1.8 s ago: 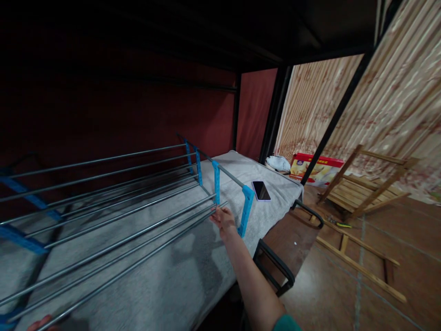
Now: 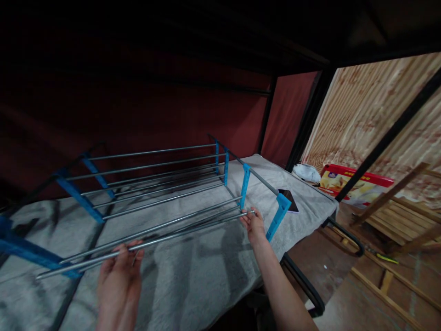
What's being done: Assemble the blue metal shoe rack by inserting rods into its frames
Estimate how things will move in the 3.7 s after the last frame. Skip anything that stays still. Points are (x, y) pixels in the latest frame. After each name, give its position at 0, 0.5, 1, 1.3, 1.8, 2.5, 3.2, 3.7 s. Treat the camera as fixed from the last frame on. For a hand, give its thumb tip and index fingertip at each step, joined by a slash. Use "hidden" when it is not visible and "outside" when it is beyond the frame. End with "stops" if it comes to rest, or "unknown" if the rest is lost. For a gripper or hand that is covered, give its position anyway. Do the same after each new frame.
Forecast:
gray metal rod: (152, 242) (115, 229) (199, 193) (166, 236) (150, 254) (148, 249) (188, 233) (173, 240)
left hand: (133, 242)/(130, 248) (171, 232)/(173, 222) (163, 240)/(165, 229) (151, 254)/(156, 243) (142, 264)/(149, 254) (128, 259)/(131, 255) (97, 271)/(101, 265) (141, 259)/(149, 253)
right hand: (247, 212)/(252, 209) (219, 227)/(218, 230) (216, 222)/(214, 225) (225, 215)/(225, 214) (235, 205)/(234, 204) (238, 202)/(240, 208) (247, 210)/(249, 212) (240, 208)/(244, 209)

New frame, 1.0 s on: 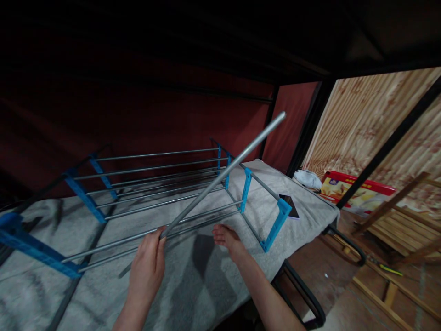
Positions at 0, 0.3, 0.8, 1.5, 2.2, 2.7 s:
gray metal rod: (201, 196) (168, 238) (151, 255) (150, 251) (189, 236) (174, 243)
left hand: (165, 241)/(167, 231) (152, 255)/(157, 244) (142, 266)/(150, 256) (129, 260)/(132, 256) (99, 271)/(102, 265) (142, 260)/(150, 254)
right hand: (217, 225)/(215, 229) (226, 218)/(226, 218) (236, 209)/(235, 207) (239, 206)/(241, 212) (247, 215)/(249, 216) (241, 212)/(244, 214)

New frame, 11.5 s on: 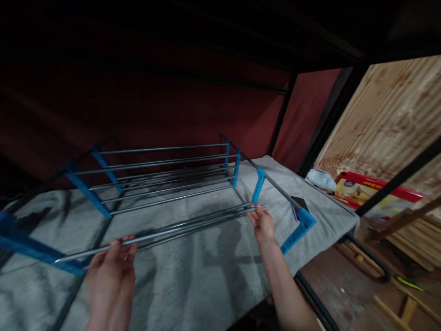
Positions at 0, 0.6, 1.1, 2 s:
gray metal rod: (162, 234) (163, 226) (126, 215) (121, 208)
left hand: (128, 240)/(118, 247) (154, 228)/(149, 226) (158, 226)/(157, 220) (166, 226)/(158, 231)
right hand: (256, 205)/(258, 210) (249, 222)/(254, 217) (225, 238)/(226, 237) (213, 257)/(213, 260)

